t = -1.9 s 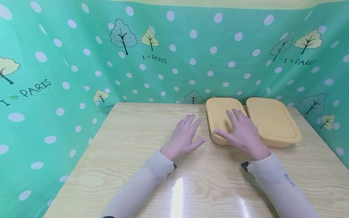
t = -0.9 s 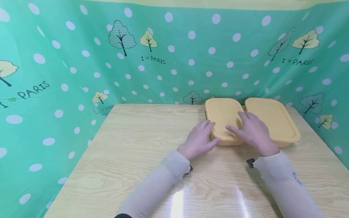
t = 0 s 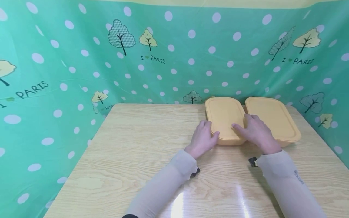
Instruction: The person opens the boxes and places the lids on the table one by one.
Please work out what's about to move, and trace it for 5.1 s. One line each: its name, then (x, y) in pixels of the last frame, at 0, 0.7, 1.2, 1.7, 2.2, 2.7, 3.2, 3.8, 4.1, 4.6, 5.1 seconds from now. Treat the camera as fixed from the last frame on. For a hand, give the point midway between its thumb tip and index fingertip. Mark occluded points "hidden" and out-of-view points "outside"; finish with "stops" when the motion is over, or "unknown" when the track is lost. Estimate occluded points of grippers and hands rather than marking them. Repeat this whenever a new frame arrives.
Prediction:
orange plastic box lid: (226, 117) (226, 117) (226, 117) (226, 117) (226, 117) (225, 118) (223, 118) (222, 118) (221, 118) (219, 118) (216, 118)
orange plastic box: (229, 142) (229, 142) (229, 142) (229, 142) (229, 142) (228, 144) (225, 143) (224, 143) (222, 144) (219, 143) (216, 142)
right hand: (239, 121) (237, 124) (236, 124) (236, 124) (235, 124) (233, 125) (241, 123) (242, 126) (241, 124) (238, 122) (236, 123)

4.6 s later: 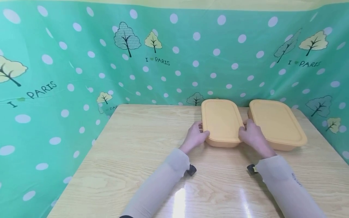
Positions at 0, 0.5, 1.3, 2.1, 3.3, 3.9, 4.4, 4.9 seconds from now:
orange plastic box lid: (222, 120) (220, 120) (215, 120) (211, 119) (205, 119) (202, 119) (199, 119) (197, 119)
orange plastic box: (224, 145) (220, 144) (216, 144) (211, 144) (205, 143) (202, 143) (199, 143) (197, 143)
left hand: (204, 128) (201, 127) (197, 127) (192, 127) (186, 127) (182, 127) (180, 127) (178, 127)
right hand: (243, 125) (240, 125) (236, 125) (230, 124) (224, 124) (220, 123) (217, 123) (215, 123)

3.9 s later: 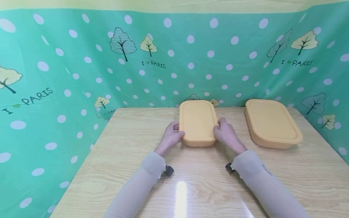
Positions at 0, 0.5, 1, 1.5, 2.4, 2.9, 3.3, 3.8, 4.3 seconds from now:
orange plastic box lid: (198, 120) (196, 120) (193, 120) (192, 120) (188, 119) (186, 119) (184, 119) (181, 119) (179, 120)
orange plastic box: (199, 144) (196, 143) (194, 144) (192, 143) (188, 143) (186, 143) (184, 143) (182, 143) (180, 143)
left hand: (180, 128) (177, 129) (175, 128) (173, 128) (169, 128) (167, 129) (165, 129) (163, 129) (160, 129)
right hand: (217, 124) (213, 124) (211, 123) (209, 123) (205, 122) (202, 122) (200, 123) (198, 122) (195, 122)

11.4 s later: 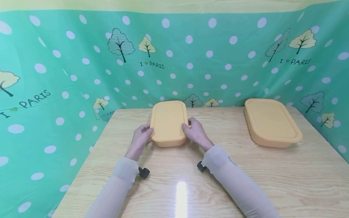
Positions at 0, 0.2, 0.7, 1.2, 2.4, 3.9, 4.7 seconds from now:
left hand: (149, 127) (149, 126) (149, 126) (149, 127) (149, 126) (153, 127) (162, 130)

